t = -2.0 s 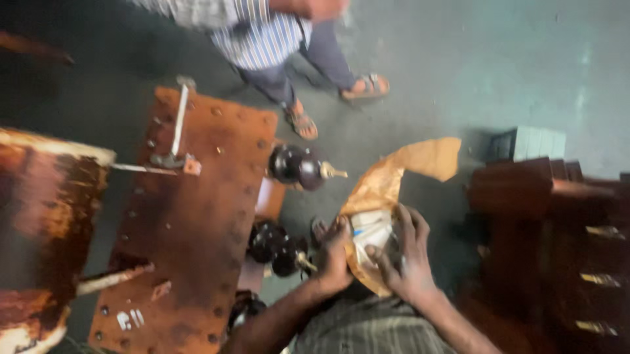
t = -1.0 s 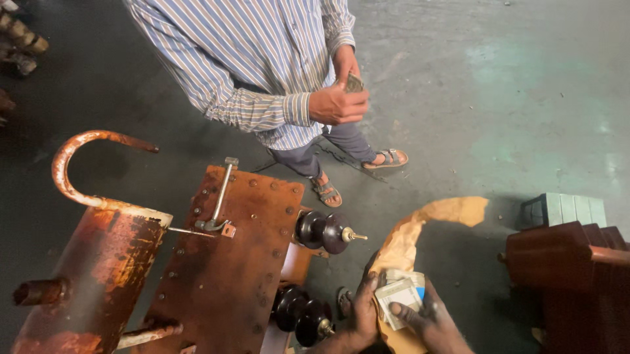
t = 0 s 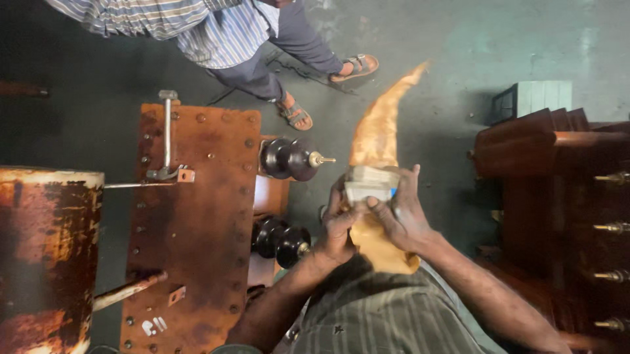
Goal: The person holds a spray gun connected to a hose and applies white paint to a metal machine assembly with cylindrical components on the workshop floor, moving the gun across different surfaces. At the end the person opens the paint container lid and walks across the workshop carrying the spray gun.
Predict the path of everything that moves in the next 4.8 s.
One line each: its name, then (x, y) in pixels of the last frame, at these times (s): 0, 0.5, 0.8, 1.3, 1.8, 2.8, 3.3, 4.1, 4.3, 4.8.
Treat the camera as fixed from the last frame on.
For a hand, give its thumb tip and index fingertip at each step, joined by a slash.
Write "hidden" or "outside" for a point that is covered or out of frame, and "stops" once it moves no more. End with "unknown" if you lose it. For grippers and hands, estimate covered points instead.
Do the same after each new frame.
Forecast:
brown paper wrapper: (376, 157) (397, 182) (372, 195) (388, 198) (400, 221) (408, 152) (396, 176) (405, 226) (407, 236) (423, 238)
folded banknotes: (372, 185) (373, 217) (368, 233) (372, 234) (381, 237) hidden hidden hidden hidden hidden
left hand: (358, 209)/(355, 172) (365, 227)/(359, 201) (348, 236)/(358, 201) (350, 260)/(365, 223) (363, 250)/(366, 219) (387, 223)/(381, 190) (366, 210)/(374, 202) (395, 242)/(395, 223) (408, 250)/(412, 229) (407, 225)/(417, 238)
right hand: (371, 202)/(387, 170) (380, 234)/(377, 200) (380, 240)/(373, 219) (376, 243)/(374, 216) (378, 257)/(367, 225) (406, 215)/(403, 196) (399, 217)/(393, 202) (416, 222)/(415, 215) (427, 222)/(421, 223) (471, 270)/(480, 235)

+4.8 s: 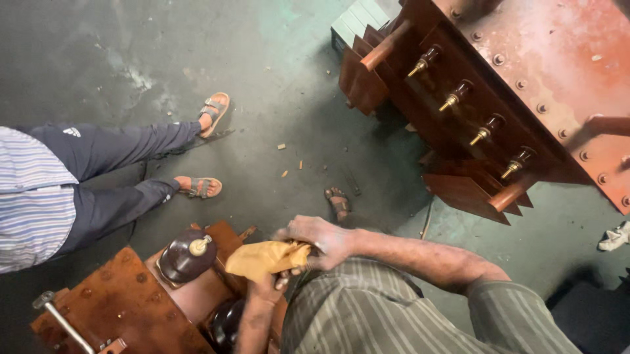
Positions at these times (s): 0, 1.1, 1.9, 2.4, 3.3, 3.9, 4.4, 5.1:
brown paper wrapper: (266, 259) (257, 283) (246, 265) (323, 230) (264, 219) (148, 221) (120, 104) outside
left hand: (267, 246)/(289, 245) (246, 274)/(260, 266) (256, 273)/(243, 274) (340, 252)/(331, 248) (214, 205)/(245, 221) (101, 196)/(159, 159) (94, 145)/(92, 96) outside
right hand: (294, 269)/(276, 233) (257, 289)/(258, 273) (258, 255)/(267, 218) (318, 232)/(323, 214) (260, 203)/(271, 192) (123, 245)/(137, 185) (113, 106)/(144, 98) outside

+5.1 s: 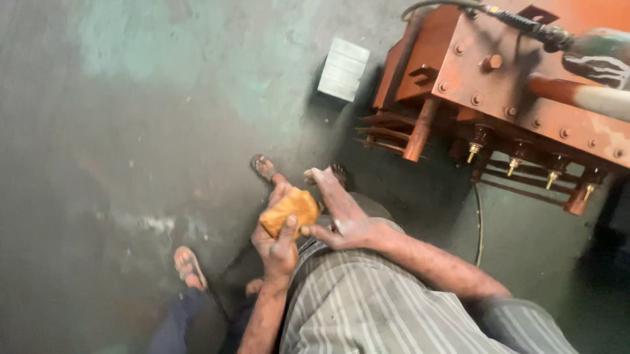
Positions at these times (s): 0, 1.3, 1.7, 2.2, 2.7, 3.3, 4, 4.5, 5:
brown paper wrapper: (290, 211) outside outside outside outside hidden hidden outside hidden
orange and green spray gun with hose: (586, 51) (586, 51) (563, 80) (586, 13) outside outside outside outside outside
left hand: (293, 217)/(285, 193) outside outside outside outside outside outside outside outside
right hand: (307, 234)/(310, 175) outside (511, 61)/(510, 79) (553, 21)/(567, 26) outside outside outside outside outside

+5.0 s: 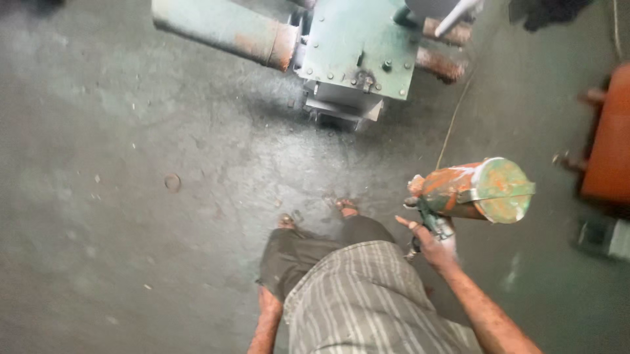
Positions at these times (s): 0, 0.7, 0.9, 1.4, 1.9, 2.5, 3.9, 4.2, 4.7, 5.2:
orange and green spray gun with hose: (455, 197) (450, 331) (430, 263) (375, 186) (361, 150) (360, 150) (369, 167) (386, 167) (335, 140) (332, 141)
left hand: (280, 271)/(274, 266) (236, 252)/(242, 234) (218, 254)/(241, 237) (260, 272)/(243, 266) (300, 256)/(299, 251) (314, 240)/(314, 235) (315, 232)/(318, 224) (315, 231)/(319, 224) (309, 233)/(311, 223) (305, 228)/(305, 218)
right hand: (414, 225)/(411, 215) (393, 321)/(400, 309) (388, 275)/(400, 262) (343, 210)/(354, 202) (352, 174)/(362, 170) (357, 160)/(365, 154) (366, 173)/(372, 169) (385, 170)/(387, 165) (330, 145)/(351, 133) (325, 143)/(347, 136)

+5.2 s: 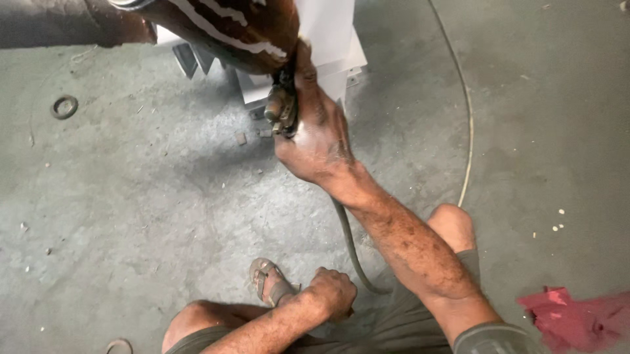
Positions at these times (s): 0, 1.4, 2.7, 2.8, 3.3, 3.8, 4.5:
orange and green spray gun with hose: (266, 49) (418, 29) (269, 110) (287, 107) (294, 116) (223, 33) (180, 52)
left hand: (352, 317)/(342, 298) outside/(313, 328) (305, 310)/(300, 296) (302, 307)/(296, 291) (300, 299)/(294, 282) (291, 291)/(286, 274) (282, 292)/(278, 277)
right hand: (278, 116)/(310, 44) (389, 102)/(380, 106) (255, 168)/(263, 141) (268, 167)/(278, 147) (272, 179)/(280, 169) (230, 79)/(221, 68) (174, 83)/(184, 86)

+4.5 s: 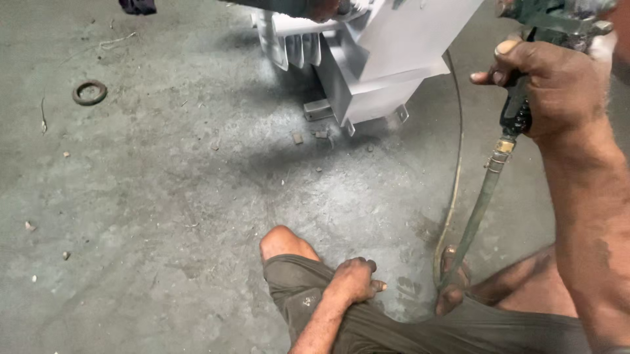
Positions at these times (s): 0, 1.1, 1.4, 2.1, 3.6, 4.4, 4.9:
orange and green spray gun with hose: (551, 22) outside outside outside outside outside outside
left hand: (383, 287)/(370, 274) (422, 282)/(405, 270) (463, 296)/(448, 287) outside (350, 99)/(326, 146) outside outside
right hand: (501, 50)/(497, 55) outside outside (615, 19)/(591, 7) outside outside outside

